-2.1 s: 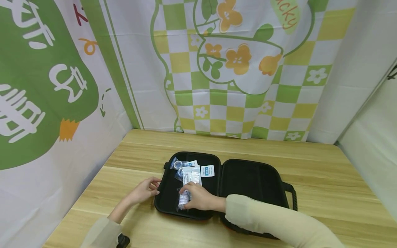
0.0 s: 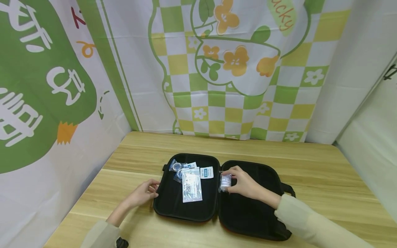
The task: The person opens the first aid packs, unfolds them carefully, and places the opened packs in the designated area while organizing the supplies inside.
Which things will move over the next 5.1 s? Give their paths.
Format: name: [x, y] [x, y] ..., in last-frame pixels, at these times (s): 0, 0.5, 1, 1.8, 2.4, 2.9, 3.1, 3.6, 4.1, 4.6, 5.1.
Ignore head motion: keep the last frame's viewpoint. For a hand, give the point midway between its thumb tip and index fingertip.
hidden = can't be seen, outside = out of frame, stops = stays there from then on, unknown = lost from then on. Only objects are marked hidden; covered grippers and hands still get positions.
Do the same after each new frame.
wrapped white bandage roll: [226, 181] [245, 180] [260, 178] [266, 181] [262, 179] [257, 178] [256, 178] [250, 178] stops
right hand: [226, 181] [246, 178] [260, 177] [265, 180] [261, 176] [261, 175] [261, 176] [260, 175] [259, 174] [254, 169] [232, 169]

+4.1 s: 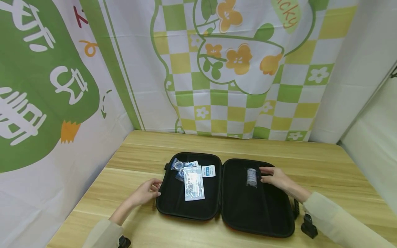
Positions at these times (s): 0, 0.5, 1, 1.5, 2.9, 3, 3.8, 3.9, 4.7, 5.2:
flat teal and white packet: [194, 183] [194, 183] [194, 183] [194, 183] [193, 183] [193, 183] [199, 184] [199, 183] [205, 179] [213, 179]
right hand: [262, 173] [256, 169] [234, 168] [213, 171] [186, 184] [186, 184] [194, 177] [196, 176] [209, 173] [220, 172]

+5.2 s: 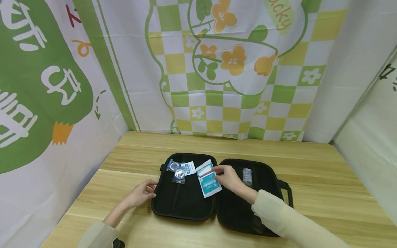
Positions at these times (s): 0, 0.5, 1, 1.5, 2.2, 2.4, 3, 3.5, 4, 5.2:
flat teal and white packet: [208, 179] [222, 177] [239, 181] [257, 187] [278, 201] [275, 203] [268, 208] [259, 209] [254, 210] [249, 209]
right hand: [216, 173] [231, 173] [248, 178] [265, 184] [287, 196] [284, 198] [277, 203] [270, 206] [265, 207] [262, 202]

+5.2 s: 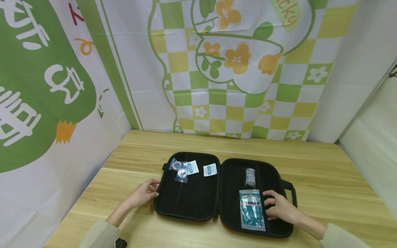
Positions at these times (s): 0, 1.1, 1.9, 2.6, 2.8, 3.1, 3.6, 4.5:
left hand: [163, 187] [163, 187] [164, 184] [181, 170] [184, 171] [187, 172] stops
right hand: [265, 202] [281, 189] [284, 193] stops

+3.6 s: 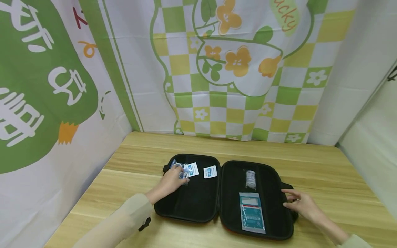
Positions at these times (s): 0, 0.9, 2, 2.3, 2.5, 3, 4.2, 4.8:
tape roll in clear wrapper: [184, 175] [184, 176] [167, 183] [167, 188] [168, 191] [173, 197] [181, 199] [186, 201]
left hand: [189, 176] [188, 176] [173, 184] [172, 190] [173, 192] [177, 197] [181, 196] [184, 195]

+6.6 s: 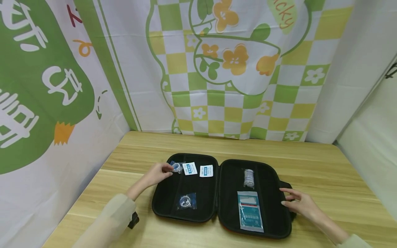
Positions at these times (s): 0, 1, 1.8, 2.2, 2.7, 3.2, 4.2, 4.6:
tape roll in clear wrapper: [176, 167] [176, 167] [176, 168] [176, 169] [175, 169] [170, 167] [170, 178] [174, 180]
left hand: [176, 170] [179, 167] [179, 169] [180, 169] [180, 169] [173, 166] [173, 177] [178, 179]

